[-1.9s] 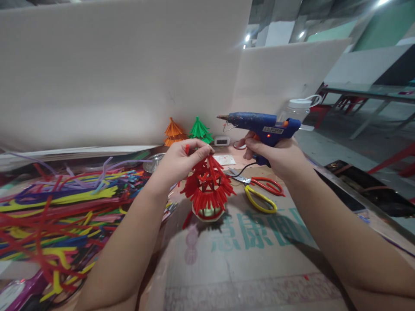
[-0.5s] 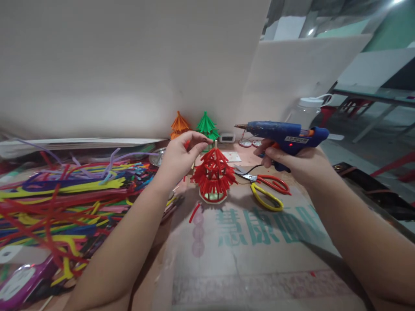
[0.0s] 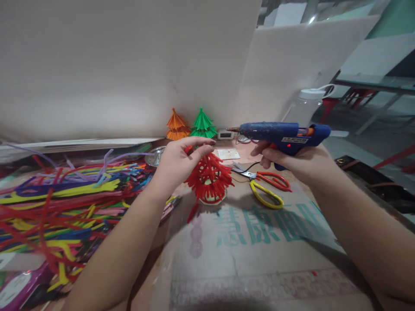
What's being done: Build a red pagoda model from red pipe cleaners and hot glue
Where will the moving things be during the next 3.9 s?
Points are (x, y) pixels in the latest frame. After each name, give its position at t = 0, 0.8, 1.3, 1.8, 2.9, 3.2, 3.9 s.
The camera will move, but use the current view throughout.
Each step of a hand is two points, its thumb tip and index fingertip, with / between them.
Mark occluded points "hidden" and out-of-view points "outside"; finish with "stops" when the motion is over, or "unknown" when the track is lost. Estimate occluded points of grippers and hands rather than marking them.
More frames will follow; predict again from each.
blue hot glue gun: (283, 137) (268, 151) (251, 168) (247, 171) (245, 175) stops
left hand: (212, 146)/(212, 143) (204, 141)/(207, 142) (208, 144)/(205, 150) stops
right hand: (259, 150)/(259, 149) (249, 166)/(253, 164) (234, 178)/(241, 168) (233, 180)/(235, 167) stops

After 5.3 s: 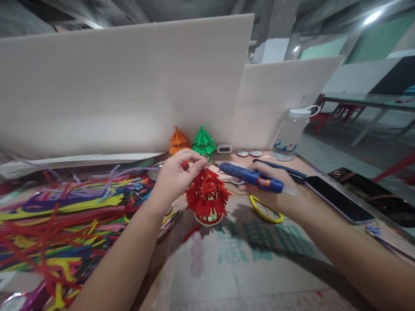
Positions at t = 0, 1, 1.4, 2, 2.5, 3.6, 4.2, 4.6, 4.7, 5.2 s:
red pipe cleaner pagoda: (207, 195) (207, 196) (207, 196) (207, 196) (207, 197) (209, 205) (209, 205) (209, 205) (209, 205) (212, 199)
blue hot glue gun: (250, 177) (256, 181) (256, 182) (254, 181) (253, 183) (244, 154) (239, 162) stops
red pipe cleaner strip: (185, 163) (186, 167) (186, 167) (186, 166) (186, 167) (179, 159) (191, 206) (220, 207) (219, 216) (241, 190)
left hand: (207, 161)/(206, 166) (207, 162)/(205, 167) (207, 162)/(205, 167) (207, 162)/(205, 167) (207, 162)/(205, 167) (195, 148)/(195, 149) (173, 137)/(203, 167) (203, 164)/(234, 160) (208, 167)/(235, 156) (213, 162)/(212, 157)
right hand: (238, 186)/(244, 182) (249, 201)/(238, 179) (249, 201)/(236, 178) (246, 200)/(236, 180) (249, 203)/(237, 184) (242, 161)/(244, 160) (249, 161)/(248, 154) (215, 187)/(209, 194) (208, 191)/(205, 200) (231, 176)/(232, 187)

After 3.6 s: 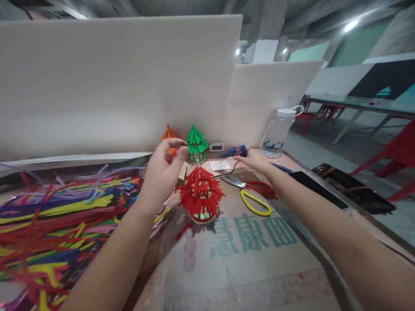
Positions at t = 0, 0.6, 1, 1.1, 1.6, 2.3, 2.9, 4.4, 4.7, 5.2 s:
blue hot glue gun: (235, 152) (230, 160) stops
red pipe cleaner strip: (170, 157) (181, 201) (209, 201) (208, 210) (230, 186) (232, 188) (228, 193) (226, 205) stops
left hand: (186, 146)/(186, 147) (162, 135)/(193, 164) (192, 161)/(222, 156) (197, 163)/(223, 153) (203, 159)/(203, 155) (184, 160)/(188, 141) (204, 167)/(204, 177) (204, 166)/(202, 170) stops
right hand: (234, 159)/(235, 158) (239, 159)/(239, 152) (205, 183)/(199, 190) (198, 187)/(196, 196) (221, 173)/(222, 183) (219, 174)/(226, 186) (217, 180)/(223, 191) (215, 187)/(221, 197) stops

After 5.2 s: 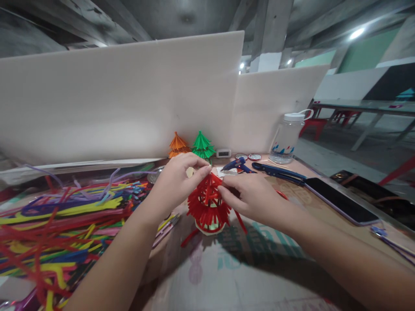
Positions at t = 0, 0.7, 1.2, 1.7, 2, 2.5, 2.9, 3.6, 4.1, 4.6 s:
red pipe cleaner pagoda: (209, 203) (205, 199) (203, 199) (201, 196) stops
red pipe cleaner strip: (233, 207) (216, 201) (214, 203) (219, 201) (217, 202) stops
left hand: (211, 168)/(209, 173) (203, 161)/(203, 166) (202, 161)/(202, 166) (201, 165)/(201, 165) (202, 173)/(203, 170) (205, 172)/(206, 171) (208, 181)/(209, 176) (209, 177)/(208, 178) (204, 170)/(201, 166) (201, 167)/(199, 168)
right hand: (221, 188)/(229, 199) (219, 197)/(222, 209) (213, 197)/(212, 212) (210, 192)/(218, 205) (207, 193)/(215, 205) stops

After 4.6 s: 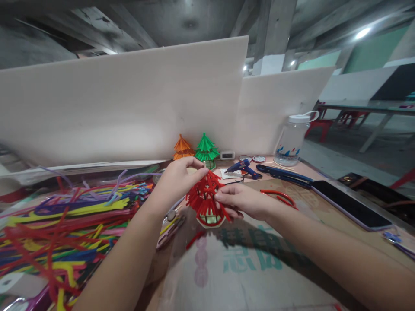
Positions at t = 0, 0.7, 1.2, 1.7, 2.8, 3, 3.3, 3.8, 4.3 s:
red pipe cleaner pagoda: (207, 198) (208, 197) (208, 197) (208, 196) (215, 193) (216, 193) (216, 192) (218, 195) (217, 195)
scissors with red and yellow handles: (274, 197) (274, 197) (268, 206) (267, 201) (271, 212) (274, 210) (274, 211) (271, 214) (268, 212)
left hand: (206, 169)/(205, 170) (198, 158)/(196, 161) (179, 196)/(175, 204) (214, 219)/(212, 202) (203, 212)/(204, 205) (205, 211)/(204, 205) stops
right hand: (212, 196)/(219, 208) (231, 180)/(237, 194) (266, 207)/(260, 196) (261, 198)/(260, 196) (260, 223)/(253, 214) (268, 219)/(259, 209) (266, 224)/(256, 214) (261, 227)/(251, 215) (259, 225)/(251, 216)

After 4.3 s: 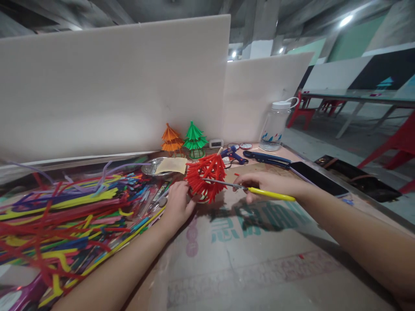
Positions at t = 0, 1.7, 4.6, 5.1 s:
scissors with red and yellow handles: (250, 189) hidden (239, 181) (239, 181)
left hand: (196, 194)/(195, 189) (178, 156)/(177, 162) (187, 138)/(190, 142) (187, 144)/(186, 142)

